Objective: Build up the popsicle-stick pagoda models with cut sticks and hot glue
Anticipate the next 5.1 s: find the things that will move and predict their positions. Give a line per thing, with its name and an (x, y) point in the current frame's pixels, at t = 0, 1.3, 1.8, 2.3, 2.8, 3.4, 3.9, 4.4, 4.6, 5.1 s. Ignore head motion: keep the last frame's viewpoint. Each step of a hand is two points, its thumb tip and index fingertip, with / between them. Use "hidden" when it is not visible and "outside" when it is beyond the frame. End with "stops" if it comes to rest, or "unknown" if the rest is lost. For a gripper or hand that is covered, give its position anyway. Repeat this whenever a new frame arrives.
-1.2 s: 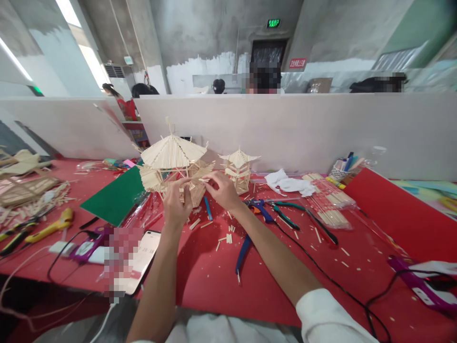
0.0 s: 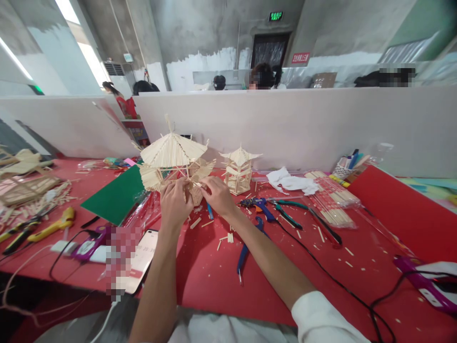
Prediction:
left hand: (188, 193)/(189, 179) (190, 193)/(192, 182) (203, 191)/(199, 178) (199, 193)/(192, 175) (188, 195)/(187, 189) (188, 193)/(185, 189) (187, 194)/(184, 185) (187, 193)/(188, 184) (179, 193)/(182, 187) (185, 189)/(180, 181)
right hand: (200, 188)/(197, 184) (200, 189)/(198, 186) (205, 188)/(201, 175) (196, 179)/(199, 176) (191, 183)/(194, 180) (191, 184)/(194, 179) (191, 184)/(195, 179) (198, 179)/(199, 171) (201, 177)/(201, 170) (204, 173)/(206, 167)

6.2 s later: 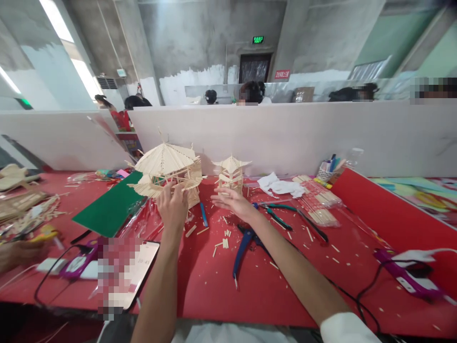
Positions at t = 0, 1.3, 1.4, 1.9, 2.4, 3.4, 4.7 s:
left hand: (188, 191)/(184, 187) (218, 229)/(220, 228) (219, 237)/(220, 235) (214, 239)/(217, 241) (215, 236)/(215, 237) (217, 205)/(216, 203) (216, 205)/(218, 208)
right hand: (218, 198)/(216, 192) (234, 191)/(236, 195) (237, 194)/(239, 198) (247, 186)/(248, 181) (242, 188)/(243, 188) (242, 190)/(241, 191) (219, 202)/(221, 205)

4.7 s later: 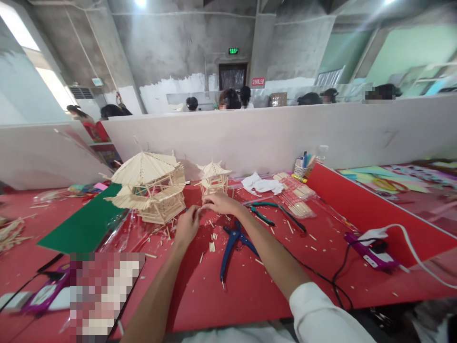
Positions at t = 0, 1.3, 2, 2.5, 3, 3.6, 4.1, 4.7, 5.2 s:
short wooden stick piece: (199, 210) (205, 209) (207, 211) (207, 211) (202, 202) (202, 195) (205, 192) (205, 192) hidden
left hand: (201, 210)/(204, 212) (204, 212)/(207, 211) (206, 216)/(209, 215) (205, 217)/(208, 215) (203, 203)/(204, 206) (204, 197)/(206, 194) (207, 194)/(208, 191) (207, 193)/(207, 191) (203, 206)/(207, 206)
right hand: (204, 207)/(206, 209) (210, 209)/(209, 209) (209, 209)/(209, 212) (210, 210)/(209, 210) (228, 192)/(229, 192) (221, 189)/(223, 189) stops

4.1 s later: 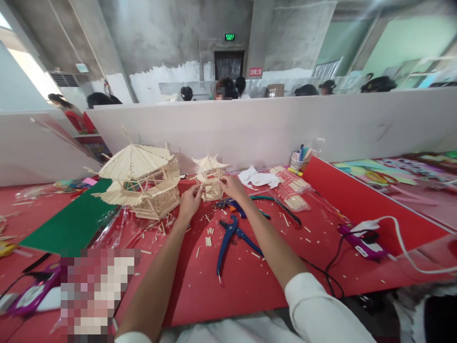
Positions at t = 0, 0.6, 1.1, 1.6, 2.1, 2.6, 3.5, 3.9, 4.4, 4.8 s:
blue-handled cutter: (232, 233) (232, 233) (232, 233) (232, 233) (232, 233) (232, 233) (231, 235) (238, 241) (235, 206) (235, 204)
left hand: (202, 188)/(203, 186) (202, 188)/(203, 185) (198, 201)/(202, 201) (201, 238)/(199, 232) (202, 234)/(205, 228) (202, 227)/(207, 225) (198, 216)/(201, 218) (200, 213)/(203, 213) (201, 214)/(204, 214) (202, 209)/(205, 209)
right hand: (218, 181)/(219, 185) (216, 182)/(218, 185) (219, 182)/(222, 185) (223, 185)/(226, 188) (226, 193)/(231, 196) (233, 197)/(238, 200) (223, 230)/(236, 218) (227, 239)/(228, 217) (233, 202)/(230, 183) (232, 196)/(225, 196)

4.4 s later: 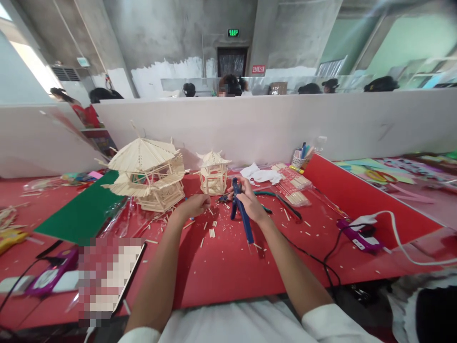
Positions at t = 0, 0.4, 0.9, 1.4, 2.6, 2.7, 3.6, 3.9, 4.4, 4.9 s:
blue-handled cutter: (239, 199) (238, 197) (227, 193) (221, 194) stops
left hand: (205, 207)/(208, 208) (206, 202)/(209, 202) (213, 189)/(210, 193) (213, 186)/(212, 191) (215, 186)/(214, 192) (215, 186)/(214, 192) (215, 187)/(213, 193) (214, 188)/(212, 193) stops
right hand: (237, 195)/(234, 177) (235, 190)/(229, 190) (229, 190)/(224, 198) (222, 195)/(217, 198) (223, 197)/(221, 201) stops

